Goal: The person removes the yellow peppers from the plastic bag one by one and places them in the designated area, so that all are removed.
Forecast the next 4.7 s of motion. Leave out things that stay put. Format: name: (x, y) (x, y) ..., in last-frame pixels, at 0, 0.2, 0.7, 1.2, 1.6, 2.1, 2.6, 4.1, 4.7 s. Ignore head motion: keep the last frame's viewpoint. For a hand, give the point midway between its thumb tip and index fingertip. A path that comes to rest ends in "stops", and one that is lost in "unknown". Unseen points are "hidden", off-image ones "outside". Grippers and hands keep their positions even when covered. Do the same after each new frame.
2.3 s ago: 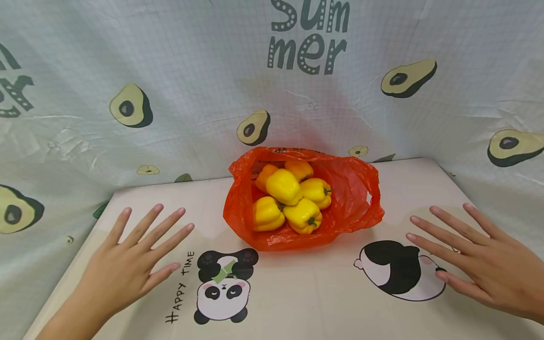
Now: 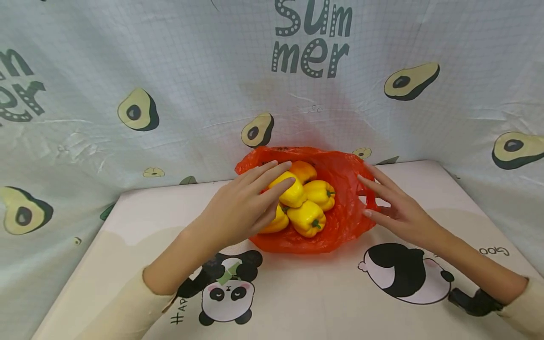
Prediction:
yellow bell pepper: (290, 190) (290, 190) (290, 190) (292, 192) (293, 192) (291, 190) (293, 190) (307, 192) (309, 190)
left hand: (282, 192) (292, 183) (305, 189) (300, 187) (296, 185) (293, 185) (294, 188) (303, 195) (305, 193)
right hand: (356, 196) (353, 194) (368, 201) (361, 204) (354, 204) (349, 202) (350, 199) (357, 204) (359, 201)

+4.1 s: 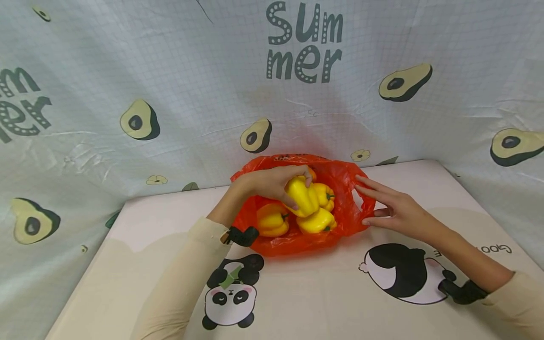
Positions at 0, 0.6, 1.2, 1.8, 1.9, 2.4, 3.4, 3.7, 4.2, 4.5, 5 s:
yellow bell pepper: (302, 195) (303, 193) (292, 198) (277, 195) (272, 198) (235, 212) (202, 219) (193, 214) (176, 209) (165, 204) (169, 204)
left hand: (300, 198) (301, 196) (297, 198) (280, 196) (274, 198) (237, 213) (202, 221) (192, 216) (175, 209) (166, 201) (169, 200)

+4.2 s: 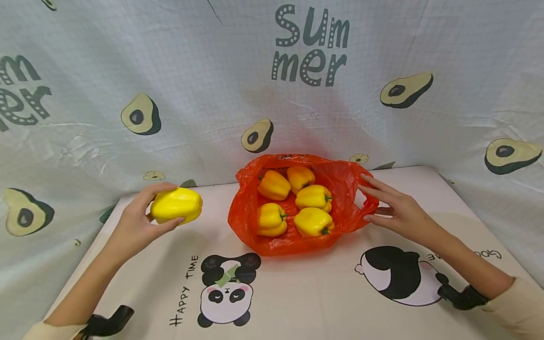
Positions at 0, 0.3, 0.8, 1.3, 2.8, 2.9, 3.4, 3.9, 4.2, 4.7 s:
yellow bell pepper: (177, 206) (165, 200) (168, 200) (161, 201) (163, 200) (163, 201) (157, 202) (149, 200) (148, 200) (153, 200)
left hand: (175, 206) (166, 197) (168, 197) (161, 197) (163, 196) (162, 196) (157, 196) (149, 193) (148, 194) (153, 194)

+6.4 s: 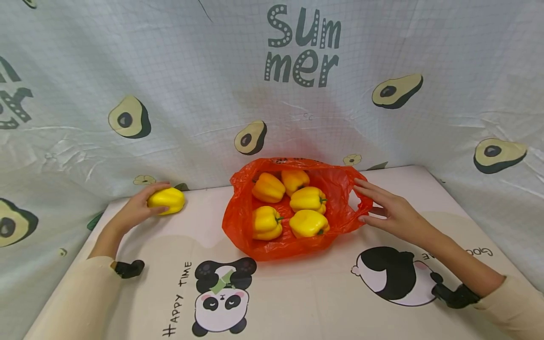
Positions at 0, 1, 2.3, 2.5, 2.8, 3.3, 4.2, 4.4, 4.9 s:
left hand: (167, 197) (191, 176) (266, 195) (275, 193) (288, 187) (303, 185) (309, 190) (308, 189) (305, 204)

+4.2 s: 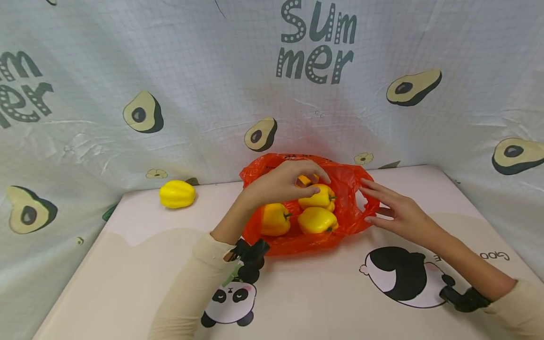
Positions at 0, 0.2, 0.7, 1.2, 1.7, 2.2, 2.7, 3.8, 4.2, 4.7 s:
left hand: (320, 189) (318, 188) (315, 202) (317, 220) (320, 229) (322, 233) (327, 231) (324, 217) stops

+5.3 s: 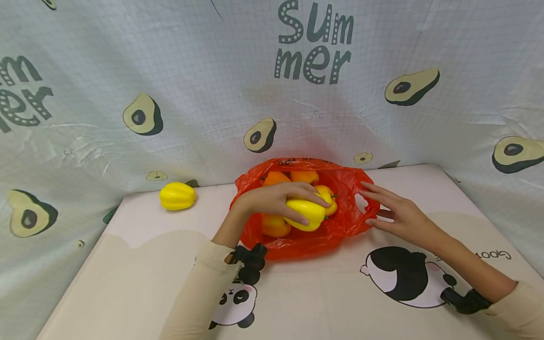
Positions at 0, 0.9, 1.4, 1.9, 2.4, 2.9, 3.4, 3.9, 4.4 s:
yellow bell pepper: (304, 213) (293, 208) (283, 213) (270, 218) (250, 237) (217, 244) (198, 234) (196, 226) (196, 219)
left hand: (316, 216) (303, 213) (292, 218) (279, 226) (259, 245) (226, 251) (206, 241) (205, 232) (205, 220)

